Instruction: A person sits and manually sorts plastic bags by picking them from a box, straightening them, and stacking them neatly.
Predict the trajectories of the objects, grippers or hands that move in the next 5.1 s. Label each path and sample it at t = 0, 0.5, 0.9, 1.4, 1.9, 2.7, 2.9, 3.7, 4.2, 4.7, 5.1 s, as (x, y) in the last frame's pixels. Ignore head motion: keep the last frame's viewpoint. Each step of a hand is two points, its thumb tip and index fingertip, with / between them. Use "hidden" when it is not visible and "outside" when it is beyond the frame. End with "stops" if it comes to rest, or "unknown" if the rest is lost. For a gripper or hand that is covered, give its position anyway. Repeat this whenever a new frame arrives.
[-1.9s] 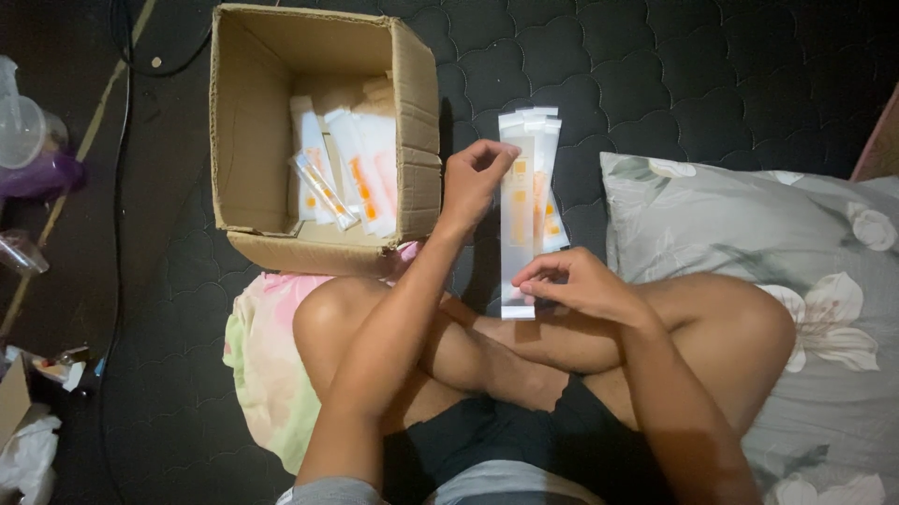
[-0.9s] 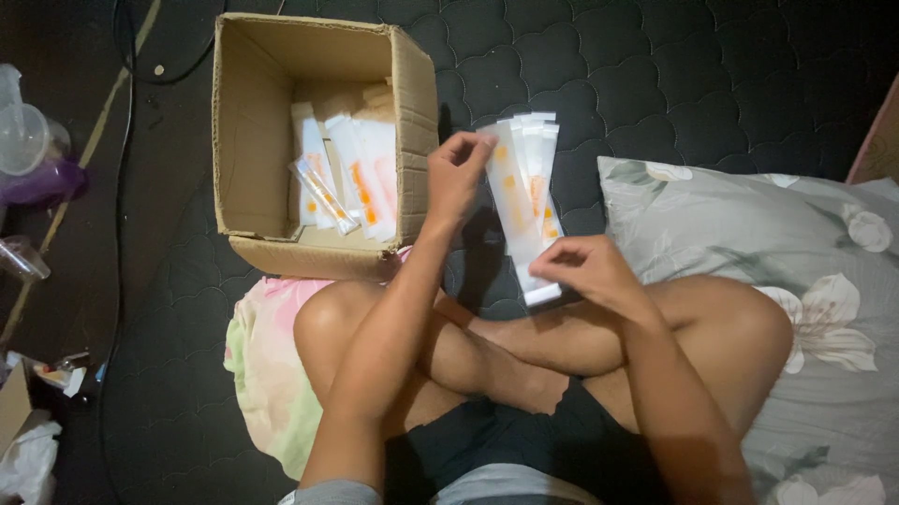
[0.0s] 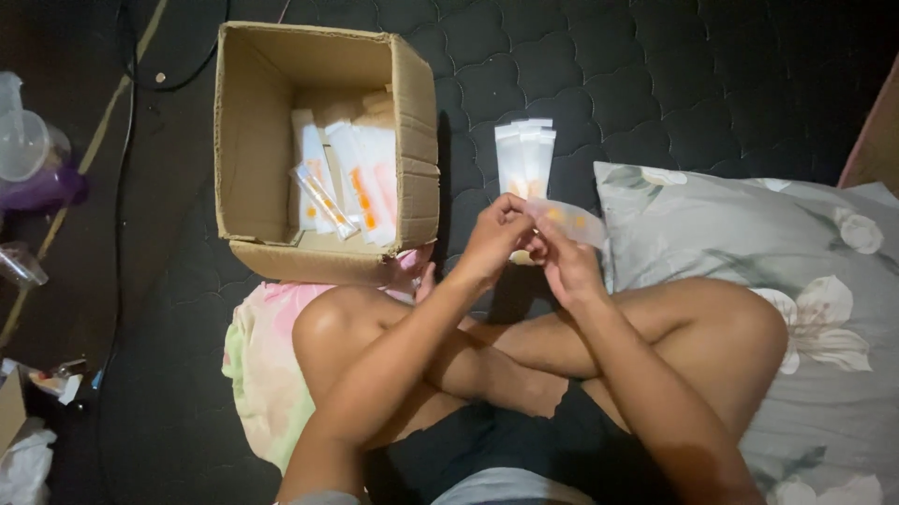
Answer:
translucent plastic sleeve with orange print: (569, 222) (559, 188) (560, 182) (571, 181) (572, 181) (569, 182) (567, 181) (565, 181) (584, 226) (549, 248) (534, 234)
left hand: (534, 224)/(534, 214) (477, 191)/(479, 186) (473, 185)/(477, 176) (481, 179)/(485, 177) (479, 177)/(486, 175) (476, 176)/(482, 174) (477, 176)/(482, 173) (476, 173)/(481, 169) (537, 258)/(542, 237) (541, 212)/(542, 212) (521, 179)/(523, 186)
right hand: (541, 220)/(538, 234) (605, 190)/(604, 190) (623, 185)/(623, 185) (631, 184)/(636, 183) (631, 185)/(638, 183) (630, 186)/(635, 186) (629, 187)/(635, 185) (622, 189)/(631, 188) (620, 185)/(624, 187) (553, 216)/(566, 197) (532, 244)/(536, 225)

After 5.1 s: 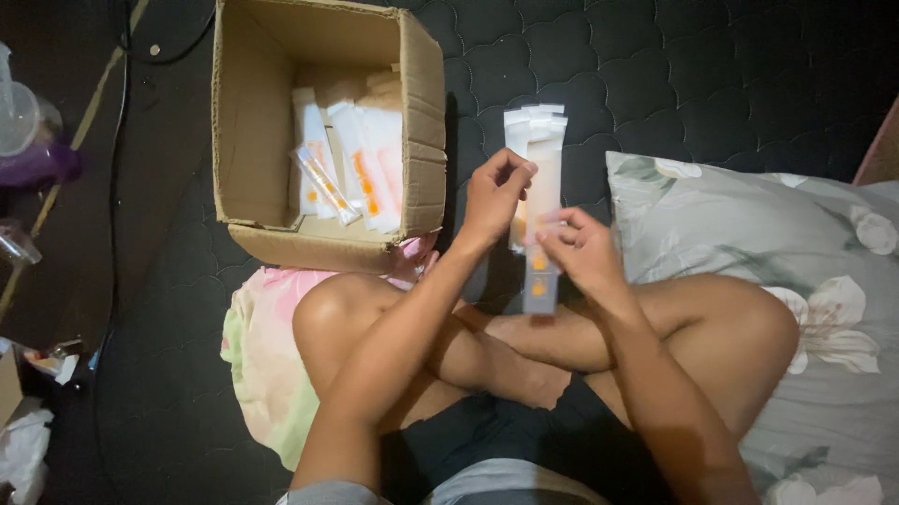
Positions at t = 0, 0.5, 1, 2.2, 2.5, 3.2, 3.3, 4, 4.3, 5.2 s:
translucent plastic sleeve with orange print: (542, 224) (528, 208) (527, 205) (545, 158) (596, 188) (579, 190) (573, 183) (560, 169) (562, 167) (570, 164)
left hand: (530, 167)/(532, 174) (512, 144)/(517, 150) (514, 144)/(517, 151) (484, 133)/(481, 135) (539, 177)/(536, 178) (510, 184)/(514, 186) (500, 175)/(506, 175) (483, 168)/(485, 162) (483, 166)/(487, 160) (488, 157)/(496, 147)
right hand: (539, 234)/(544, 215) (519, 273)/(521, 262) (516, 282)/(515, 264) (594, 201)/(602, 200) (598, 202)/(605, 206) (598, 198)/(599, 201) (613, 190)/(614, 194) (644, 176)/(650, 171) (647, 176)/(652, 173) (656, 176)/(661, 172)

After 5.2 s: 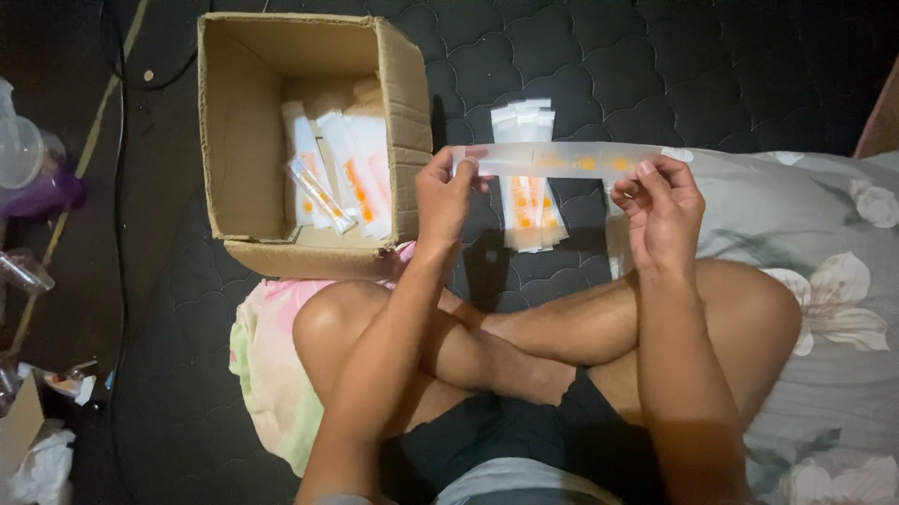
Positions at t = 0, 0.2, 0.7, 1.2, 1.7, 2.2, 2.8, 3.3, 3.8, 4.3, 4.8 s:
translucent plastic sleeve with orange print: (556, 160) (554, 160) (581, 189) (560, 213) (523, 199) (500, 206) (499, 208) (498, 212) (504, 214) (509, 213) (500, 216)
left hand: (474, 159)/(481, 148) (471, 160)/(480, 148) (503, 205)/(503, 204) (546, 208)/(554, 193) (501, 143)/(501, 144) (473, 122)/(474, 121) (474, 123)/(477, 121) (476, 128)/(477, 130) stops
right hand: (645, 166)/(650, 162) (642, 167)/(647, 163) (664, 173)/(676, 169) (569, 204)/(574, 192) (537, 227)/(548, 189) (527, 271)/(522, 259) (518, 276)/(516, 268) (517, 280)/(514, 274) (525, 279)/(520, 274) (533, 277)/(528, 273) (521, 282)/(518, 279)

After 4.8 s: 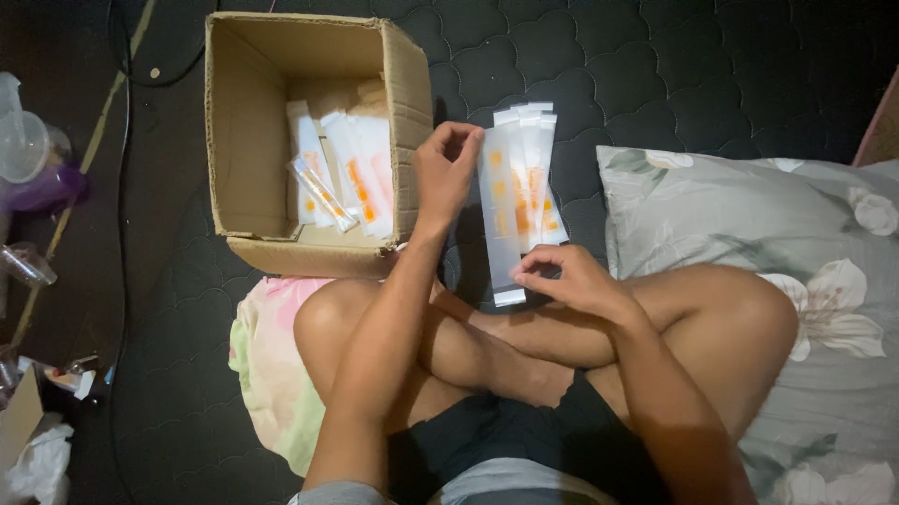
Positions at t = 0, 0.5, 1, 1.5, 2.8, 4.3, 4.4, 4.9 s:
translucent plastic sleeve with orange print: (500, 216) (524, 220) (558, 230) (530, 206) (499, 181) (529, 181) (527, 180) (517, 174)
left hand: (481, 130)/(483, 131) (506, 181)/(504, 181) (530, 203)/(549, 188) (516, 157)/(514, 156) (483, 127)/(484, 127) (506, 151)/(498, 132) (505, 149)/(486, 119) (366, 47)/(384, 63)
right hand: (520, 281)/(517, 278) (535, 252)/(541, 244) (572, 203)/(552, 204) (540, 221)/(532, 215) (519, 257)/(510, 261) (524, 247)/(526, 250) (522, 246)/(524, 247) (474, 220)/(474, 213)

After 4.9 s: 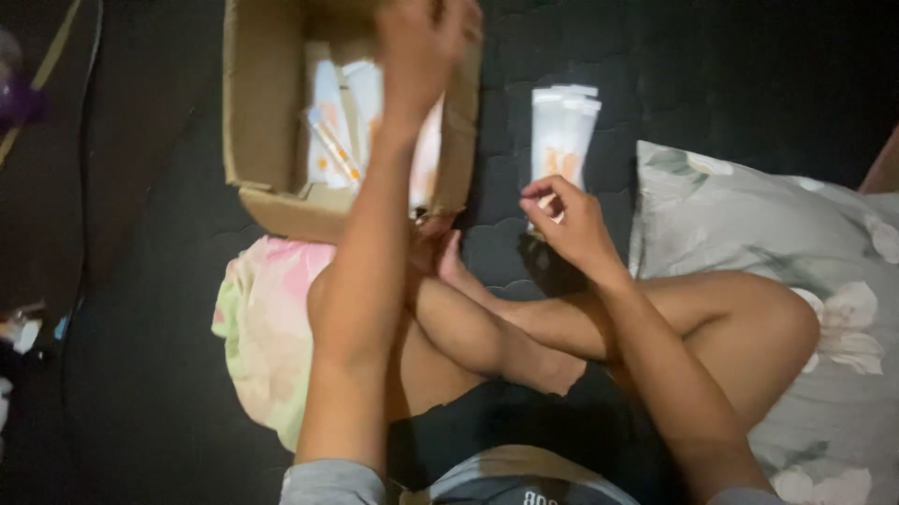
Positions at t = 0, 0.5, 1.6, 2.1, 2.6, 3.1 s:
translucent plastic sleeve with orange print: hidden hidden (398, 118) (582, 222) (588, 232) (597, 202)
left hand: outside/(472, 14) (354, 137)/(354, 143) (360, 69)/(393, 21) (553, 219)/(552, 214) (579, 241)/(577, 242) (526, 199)/(530, 202)
right hand: (526, 204)/(526, 197) (381, 151)/(376, 146) (426, 124)/(434, 123) (615, 226)/(613, 227) (594, 246)/(600, 235) (659, 215)/(664, 202)

